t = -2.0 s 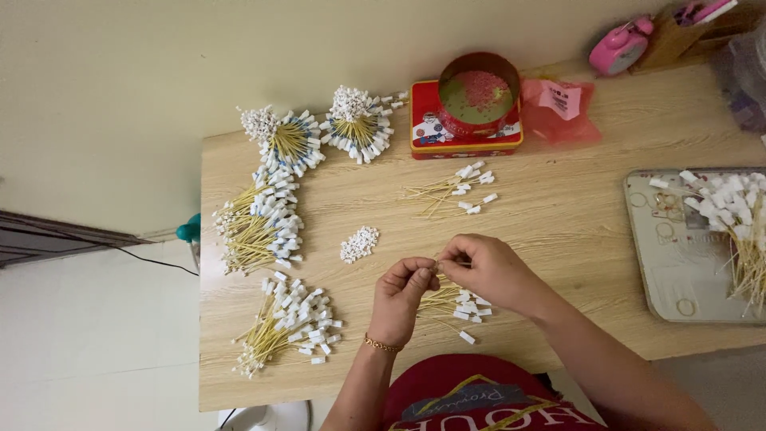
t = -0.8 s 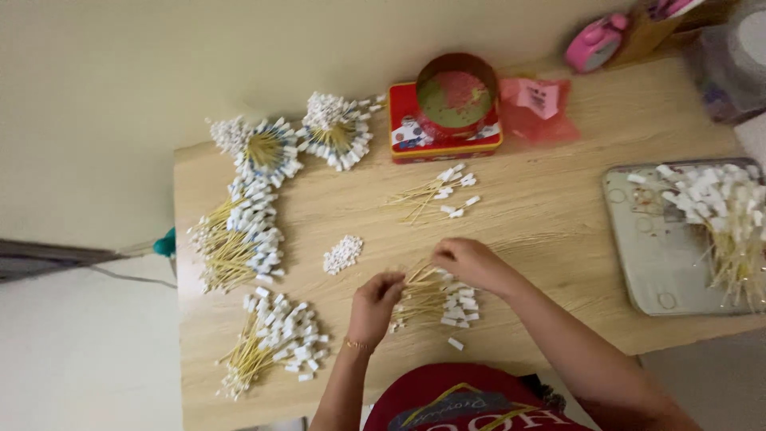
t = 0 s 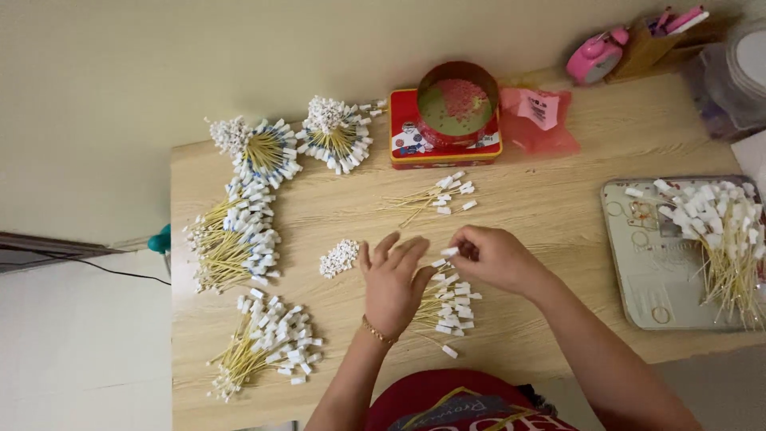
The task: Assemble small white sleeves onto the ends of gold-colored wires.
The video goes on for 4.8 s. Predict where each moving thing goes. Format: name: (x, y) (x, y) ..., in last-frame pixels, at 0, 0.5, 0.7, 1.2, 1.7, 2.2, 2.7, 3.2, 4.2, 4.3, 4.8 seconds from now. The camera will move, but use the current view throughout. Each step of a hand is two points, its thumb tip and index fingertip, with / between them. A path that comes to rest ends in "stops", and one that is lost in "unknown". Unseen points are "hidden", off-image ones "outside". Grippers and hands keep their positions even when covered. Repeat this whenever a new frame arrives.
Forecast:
gold wire with white connector: (436, 257) (440, 265) (422, 275) (421, 276) (417, 279) (416, 281) (423, 280) (428, 275) (422, 284) (423, 285) (429, 287)
left hand: (429, 264)/(421, 242) (408, 282)/(409, 282) (413, 283)/(414, 281) (404, 283)/(412, 277) (399, 279)/(410, 277) (400, 280)/(410, 286) (404, 282)/(410, 280) (364, 274)/(360, 272) (396, 285)/(401, 276) (401, 288)/(406, 280) (411, 292)/(413, 284)
right hand: (452, 263)/(454, 252) (459, 264)/(463, 235) (424, 282)/(426, 273) (425, 281)/(427, 282) (422, 283)/(424, 283) (416, 288)/(424, 286) (426, 286)/(430, 285) (427, 279)/(429, 279) (425, 284)/(428, 289) (428, 285)/(431, 287) (433, 291)/(438, 289)

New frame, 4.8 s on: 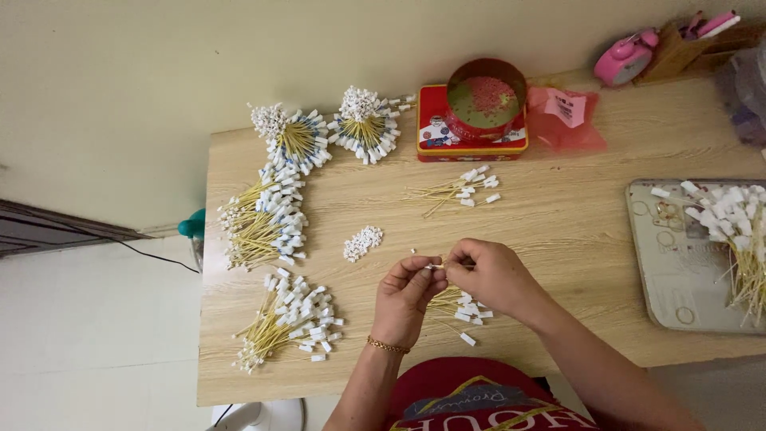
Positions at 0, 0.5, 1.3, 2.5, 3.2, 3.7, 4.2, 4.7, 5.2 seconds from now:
gold wire with white connector: (444, 266) (444, 267) (419, 273) hidden hidden hidden hidden hidden hidden
gold wire with white connector: (469, 200) (469, 200) (469, 200) (461, 254) (439, 266) (437, 265) (440, 270) (440, 277) (450, 250)
small white sleeve: (430, 267) (435, 268) (388, 279) hidden hidden hidden hidden hidden hidden
left hand: (426, 270)/(429, 262) (426, 271)/(431, 263) (406, 294)/(408, 287) (420, 268)/(423, 267) (433, 276)/(430, 264) (422, 269)/(429, 265) (425, 275)/(431, 274) (430, 280)/(431, 285) (411, 244)/(406, 246)
right hand: (449, 268)/(453, 267) (446, 271)/(450, 270) (452, 238)/(456, 238) (501, 257)/(501, 242) (445, 266)/(446, 261) (444, 268)/(442, 268) (444, 274)/(445, 276) (444, 280)/(447, 280) (451, 250)/(451, 256)

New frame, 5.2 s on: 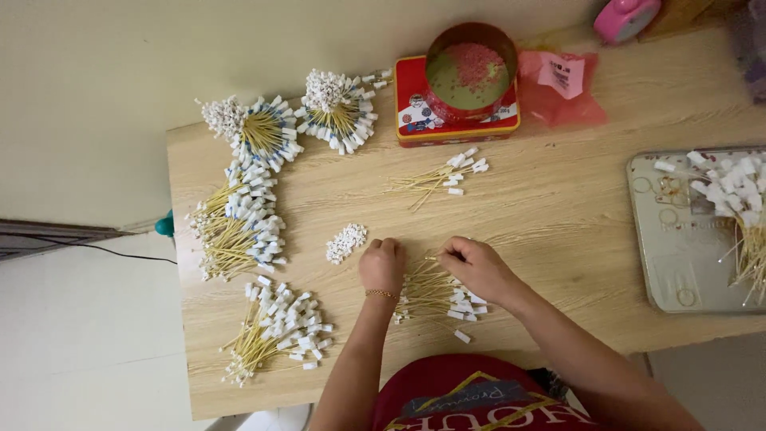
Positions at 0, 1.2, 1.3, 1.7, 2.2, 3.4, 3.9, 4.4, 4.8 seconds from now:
gold wire with white connector: (439, 257) (423, 293) (422, 295) (423, 289) (425, 295) hidden hidden hidden hidden
gold wire with white connector: (431, 189) (431, 189) (431, 189) (431, 189) (431, 189) (430, 207) (450, 258) (419, 283) (425, 279)
left hand: (400, 244)/(395, 247) (409, 297)/(415, 294) (408, 293)/(414, 292) (405, 292)/(407, 280) (407, 296)/(413, 288) (395, 279)/(392, 265) (407, 279)/(408, 279) (410, 301)/(410, 296) (413, 300)/(418, 290)
right hand: (440, 257)/(441, 262) (429, 300)/(432, 300) (424, 305)/(427, 301) (431, 297)/(436, 301) (430, 301)/(435, 298) (456, 219)/(460, 210) (488, 276)/(488, 259) (420, 301)/(424, 291) (427, 292)/(426, 292)

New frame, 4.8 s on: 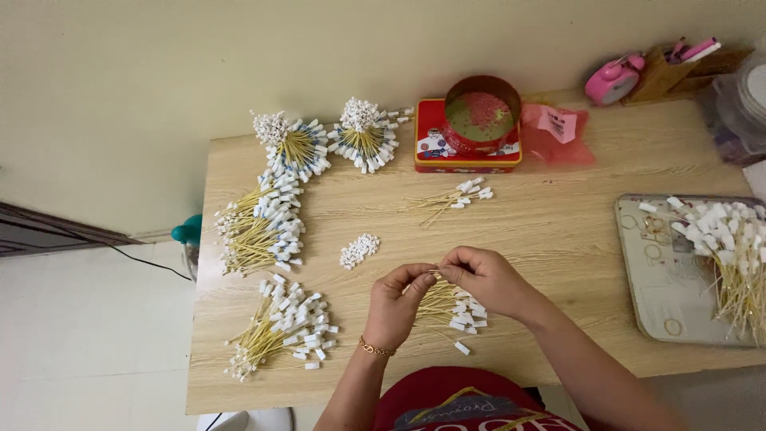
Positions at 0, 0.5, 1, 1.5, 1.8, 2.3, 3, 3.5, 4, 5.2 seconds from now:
gold wire with white connector: hidden hidden hidden hidden hidden hidden hidden hidden (439, 213) (446, 259)
left hand: (430, 278)/(434, 272) (432, 278)/(434, 280) (379, 254)/(374, 249) (390, 247)/(385, 248) (416, 270)/(414, 264) (425, 285)/(424, 277) (428, 284)/(431, 277) (426, 285)/(426, 276) (407, 290)/(407, 285) (445, 263)/(441, 249)
right hand: (443, 271)/(441, 274) (442, 277)/(443, 279) (449, 278)/(451, 283) (451, 267)/(453, 270) (445, 266)/(448, 273) (448, 283)/(453, 283) (448, 287)/(453, 281) (441, 282)/(443, 281) (454, 225)/(458, 233) (460, 263)/(458, 252)

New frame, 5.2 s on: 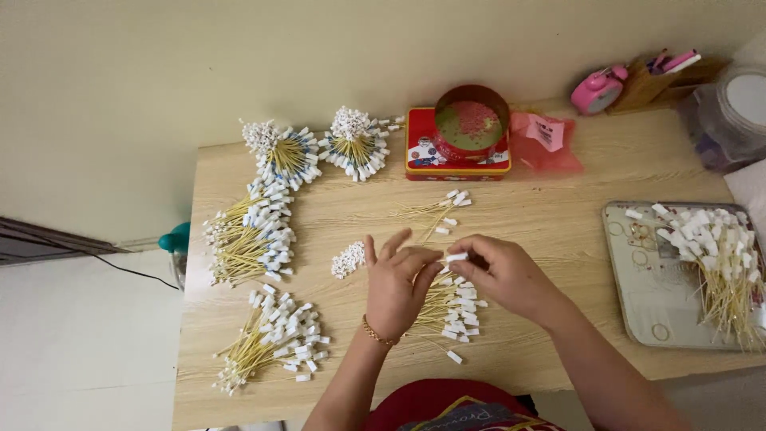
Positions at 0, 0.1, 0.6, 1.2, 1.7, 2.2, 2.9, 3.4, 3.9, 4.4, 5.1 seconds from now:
gold wire with white connector: (440, 261) (442, 264) (429, 276) (425, 277) (432, 281) (435, 264) (432, 277) (435, 289) (434, 283) (414, 280) hidden
gold wire with white connector: hidden hidden hidden (464, 243) (464, 243) (464, 243) (464, 243) (464, 243) (464, 243) (458, 243) (458, 265)
left hand: (439, 265)/(435, 252) (436, 273)/(435, 266) (422, 282)/(422, 282) (417, 282)/(420, 278) (407, 281)/(404, 274) (366, 245)/(363, 247) (415, 282)/(419, 273) (418, 293)/(422, 284) (422, 288)/(426, 283) (392, 298)/(384, 286) (434, 277)/(433, 277)
right hand: (454, 265)/(452, 254) (458, 270)/(457, 259) (433, 283)/(430, 268) (430, 276)/(431, 280) (434, 284)/(434, 284) (437, 266)/(437, 270) (439, 278)/(442, 283) (441, 293)/(446, 292) (435, 286)/(439, 284) (472, 247)/(474, 234) (486, 263)/(488, 253)

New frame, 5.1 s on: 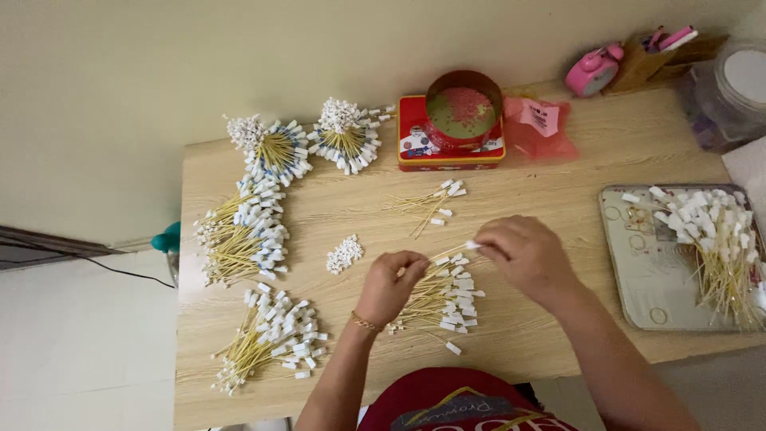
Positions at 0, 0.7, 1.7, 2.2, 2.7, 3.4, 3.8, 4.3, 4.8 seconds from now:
gold wire with white connector: (450, 251) (422, 265) (433, 270) (436, 261) (428, 263) (429, 281) (432, 281) (422, 273) (412, 288)
small white sleeve: hidden hidden hidden hidden (400, 260) (415, 279) (420, 281) (416, 273) hidden
left hand: (427, 265)/(426, 265) (408, 275)/(417, 268) (358, 245)/(360, 245) (355, 238)/(352, 241) (397, 266)/(399, 255) (406, 281)/(416, 274) (412, 283)/(422, 274) (410, 277)/(417, 269) (397, 288)/(402, 285)
right hand: (478, 249)/(479, 239) (427, 264)/(432, 266) (435, 273)/(439, 276) (439, 267)/(442, 269) (432, 266)/(434, 269) (435, 287)/(440, 283) (437, 287)/(444, 280) (428, 276)/(431, 278) (420, 284)/(421, 285)

